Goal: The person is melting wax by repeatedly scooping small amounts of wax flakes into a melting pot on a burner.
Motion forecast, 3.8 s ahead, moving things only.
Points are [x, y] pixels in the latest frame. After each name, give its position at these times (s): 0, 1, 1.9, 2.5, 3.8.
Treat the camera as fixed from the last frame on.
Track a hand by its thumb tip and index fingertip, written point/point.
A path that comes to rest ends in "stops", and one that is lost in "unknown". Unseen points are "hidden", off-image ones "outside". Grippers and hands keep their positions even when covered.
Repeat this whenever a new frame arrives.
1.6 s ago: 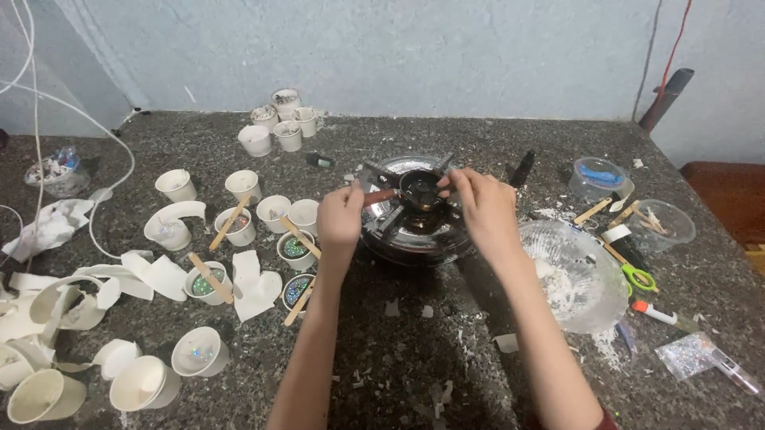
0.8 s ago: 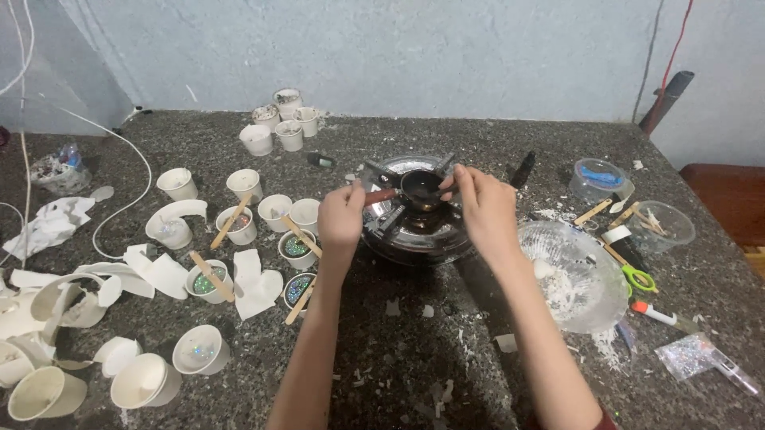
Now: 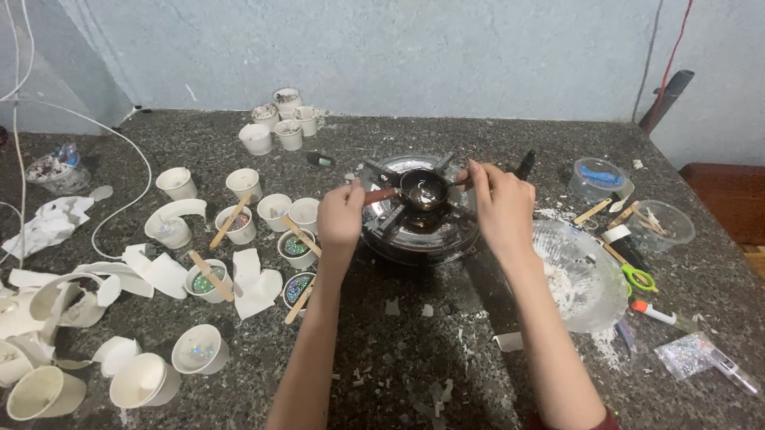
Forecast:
metal spoon: [454, 183] [439, 182] [454, 187] [455, 188] [436, 189]
right hand: [473, 164]/[458, 185] [465, 165]/[441, 180] [468, 164]/[459, 186] [469, 166]/[463, 190] [452, 176]/[442, 187]

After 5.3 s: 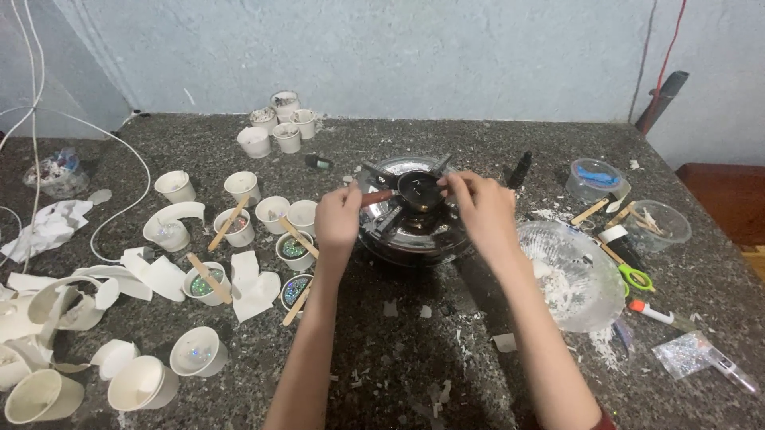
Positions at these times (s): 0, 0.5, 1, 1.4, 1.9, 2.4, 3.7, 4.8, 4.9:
metal spoon: [435, 188] [442, 187] [444, 187] [438, 184] [442, 185] [437, 189] [453, 184] stops
right hand: [448, 179]/[440, 190] [456, 173]/[449, 190] [460, 167]/[452, 192] [454, 171]/[445, 193] [458, 170]/[450, 193] [454, 175]/[447, 190] [474, 168]/[455, 188] [471, 167]/[451, 187] [478, 165]/[458, 185]

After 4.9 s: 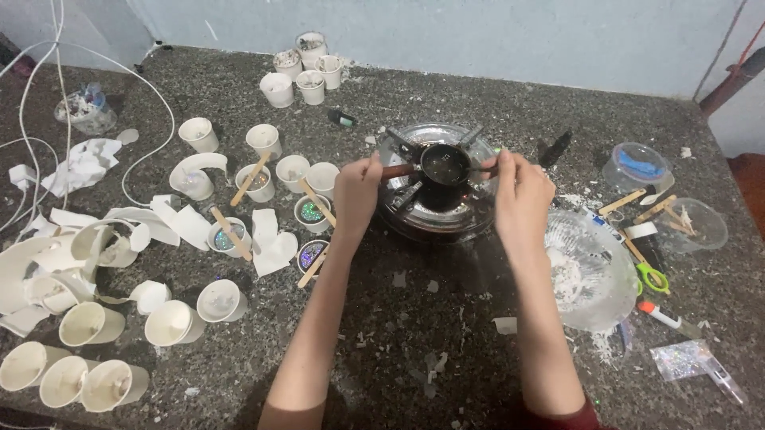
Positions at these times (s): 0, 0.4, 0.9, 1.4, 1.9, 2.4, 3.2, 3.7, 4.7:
small black melting pot with wooden handle: [443, 165] [443, 164] [442, 163] [443, 163] [442, 163] [425, 145] [469, 282] [482, 293] [493, 265]
metal spoon: [480, 170] [472, 166] [462, 169] [460, 173] [460, 172] [518, 182] [529, 292] stops
left hand: [376, 160]/[378, 189] [376, 159]/[379, 190] [375, 159]/[376, 191] [376, 160]/[376, 191] [376, 161]/[375, 189] [354, 155]/[369, 185] [426, 324]/[450, 331] [458, 347]/[463, 342] [177, 353]/[169, 358]
right hand: [507, 151]/[483, 168] [494, 156]/[470, 169] [487, 156]/[467, 170] [488, 157]/[462, 174] [488, 159]/[463, 173] [539, 152]/[513, 178] [458, 338]/[428, 333] [467, 337]/[454, 331] [505, 318]/[478, 315]

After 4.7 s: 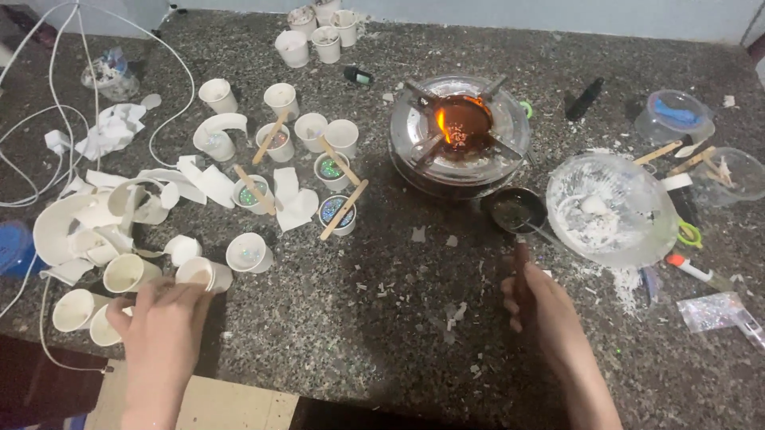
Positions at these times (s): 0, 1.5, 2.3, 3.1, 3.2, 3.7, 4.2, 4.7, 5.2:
white paper cup: [197, 276] [387, 247] [449, 234] stops
wooden craft stick: [657, 153] [657, 153] [657, 153] [657, 153] [657, 153] [657, 153] [650, 153] [646, 157] [642, 142]
left hand: [212, 298]/[205, 303] [400, 275]/[389, 261] [456, 258]/[431, 217] [454, 280]/[425, 232] [449, 282]/[419, 232] [427, 279]/[406, 243] [433, 279]/[421, 253] [433, 280]/[423, 256] [433, 268]/[427, 246]
right hand: [527, 266]/[499, 265] [599, 285]/[589, 296] unknown

